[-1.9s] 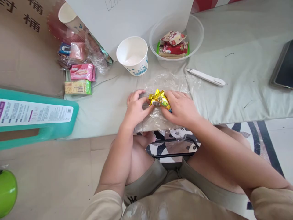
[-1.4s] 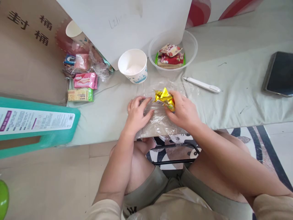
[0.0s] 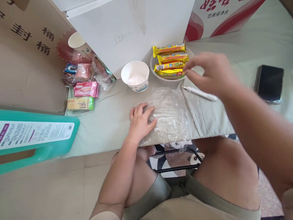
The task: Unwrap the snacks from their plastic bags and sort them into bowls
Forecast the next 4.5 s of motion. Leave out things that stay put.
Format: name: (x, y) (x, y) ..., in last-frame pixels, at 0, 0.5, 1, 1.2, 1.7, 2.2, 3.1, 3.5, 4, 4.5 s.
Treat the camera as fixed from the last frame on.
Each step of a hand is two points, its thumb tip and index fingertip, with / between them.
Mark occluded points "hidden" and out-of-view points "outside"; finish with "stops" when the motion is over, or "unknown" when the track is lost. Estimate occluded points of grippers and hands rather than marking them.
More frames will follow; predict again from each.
clear plastic wrap: (166, 117) (169, 116) (176, 116) (179, 115) (170, 117) (179, 115) (186, 117) (174, 116) (175, 129) (176, 126)
left hand: (154, 119)/(154, 109) (145, 112)/(143, 105) (149, 102)/(147, 95) (146, 104)/(143, 103) (135, 98)/(133, 102) (148, 112)/(141, 106) (143, 98)/(140, 107) (150, 102)/(143, 101) (157, 104)/(148, 101) (160, 103)/(157, 98)
right hand: (181, 76)/(181, 77) (196, 100)/(195, 100) (208, 101)/(208, 105) (213, 94)/(216, 96) (202, 111)/(208, 93) (213, 103)/(210, 104) (229, 93)/(227, 95) (199, 105)/(204, 91) (202, 107)/(201, 97) (180, 124)/(184, 123)

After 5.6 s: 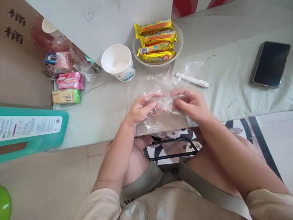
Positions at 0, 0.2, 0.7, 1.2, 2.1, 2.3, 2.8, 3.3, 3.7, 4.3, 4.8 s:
clear plastic wrap: (166, 98) (175, 110) (176, 104) (173, 103) (172, 105) (172, 106) (173, 103) (164, 94) (168, 101) (167, 102) (162, 106)
left hand: (158, 103)/(161, 97) (157, 102)/(157, 101) (162, 101)/(158, 96) (154, 95)/(149, 94) (155, 102)/(159, 101) (152, 98)/(162, 103) (148, 91)/(156, 102) (155, 99)/(149, 89) (160, 101)/(157, 98) (153, 97)/(149, 95) (152, 90)/(147, 93)
right hand: (173, 99)/(172, 98) (182, 91)/(180, 99) (178, 95)/(183, 95) (181, 88)/(188, 91) (186, 87)/(189, 83) (185, 87)/(189, 84) (186, 86)/(190, 85) (179, 94)/(188, 77) (178, 94)/(179, 88) (175, 96)/(175, 96) (184, 89)/(180, 89)

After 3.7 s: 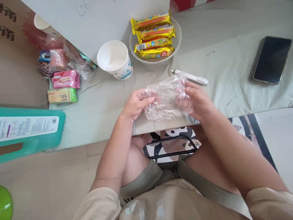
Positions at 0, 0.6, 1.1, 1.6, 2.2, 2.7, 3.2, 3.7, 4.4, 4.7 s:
clear plastic wrap: (167, 99) (165, 100) (160, 105) (161, 109) (163, 96) (168, 103) (164, 108) (163, 99) (165, 101) (162, 98)
left hand: (158, 99)/(155, 96) (151, 95)/(146, 93) (150, 88)/(145, 91) (154, 89)/(146, 92) (153, 95)/(154, 91) (146, 91)/(148, 100) (149, 102)/(148, 93) (163, 105)/(164, 91) (164, 104)/(161, 97) (162, 102)/(158, 95)
right hand: (176, 92)/(177, 85) (173, 94)/(173, 94) (183, 86)/(178, 86) (172, 93)/(172, 91) (168, 96)/(174, 99) (189, 88)/(180, 99) (178, 94)/(177, 89) (167, 111)/(163, 112) (166, 97)/(170, 96) (163, 98)/(167, 99)

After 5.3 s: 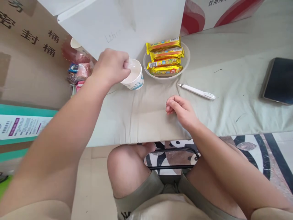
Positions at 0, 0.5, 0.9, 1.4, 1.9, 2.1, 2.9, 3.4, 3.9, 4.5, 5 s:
clear plastic wrap: (130, 65) (131, 70) (131, 74) stops
clear plastic wrap: hidden hidden (98, 71) (88, 72) (159, 113) (169, 110) (169, 105) (171, 103) (158, 97) stops
green and brown snack packets: hidden hidden (98, 69) (86, 69) (159, 111) (170, 107) (171, 101) (171, 103) (157, 97) stops
white utility knife: (197, 92) (197, 92) (197, 92) (197, 92) (197, 92) (197, 92) (197, 92) (197, 92) (196, 90) (167, 106) (168, 109)
left hand: (124, 71)/(123, 67) (130, 80)/(131, 78) (112, 83)/(94, 66) (104, 72)/(83, 66) (167, 113)/(158, 96) (174, 109)/(165, 90) (165, 109)/(157, 93) (172, 119)/(171, 100) (160, 106)/(157, 98) (159, 106)/(156, 102) (158, 106)/(155, 102)
right hand: (165, 102)/(167, 107) (163, 102)/(166, 107) (157, 109)/(161, 115) (155, 108)/(159, 114) (162, 125)/(163, 102) (170, 120)/(172, 97) (169, 113)/(177, 96) (166, 112)/(176, 98) (198, 95)/(198, 90) (166, 109)/(166, 113) (165, 113)/(164, 120)

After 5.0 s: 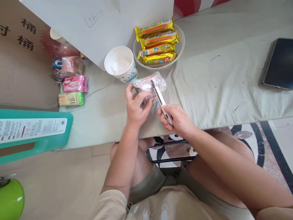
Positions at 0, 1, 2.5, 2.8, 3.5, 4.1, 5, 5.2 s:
clear plastic wrap: (149, 89) (123, 88) (157, 94) (158, 96) (154, 102) (153, 101) (158, 98) (158, 98)
green and brown snack packets: (148, 89) (122, 91) (159, 96) (159, 97) (155, 106) (152, 108) stops
white utility knife: (162, 102) (157, 112) (198, 84) stops
left hand: (152, 100)/(149, 96) (114, 95)/(112, 91) (126, 99)/(123, 93) (138, 93)/(135, 92) (122, 89)/(124, 95) (119, 89)/(121, 95) (139, 106)/(138, 88) (137, 106)/(139, 97)
right hand: (159, 106)/(158, 115) (160, 118)/(167, 126) (207, 89)/(198, 86) (184, 95)/(180, 93) (181, 98)/(178, 93) (186, 88)/(186, 91) (171, 109)/(170, 98) (174, 111)/(176, 112)

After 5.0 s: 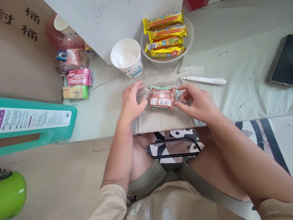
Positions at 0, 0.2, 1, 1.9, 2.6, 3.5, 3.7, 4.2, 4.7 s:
clear plastic wrap: (163, 93) (163, 93) (161, 105) (161, 108) stops
green and brown snack packets: (162, 98) (162, 98) (162, 98) (156, 96) (179, 78) (162, 42) (161, 49) (165, 49) (165, 49)
left hand: (143, 100)/(143, 82) (141, 101)/(144, 91) (136, 133)/(136, 127) (142, 98)/(145, 90) (149, 99)/(150, 90) (149, 100)/(152, 97) stops
right hand: (176, 104)/(175, 93) (179, 106)/(182, 106) (181, 135)/(174, 132) (166, 108)/(154, 92) (186, 77)/(181, 67) (165, 54)/(156, 33) (162, 58)/(160, 44) (168, 28)/(164, 19) (164, 26)/(165, 27)

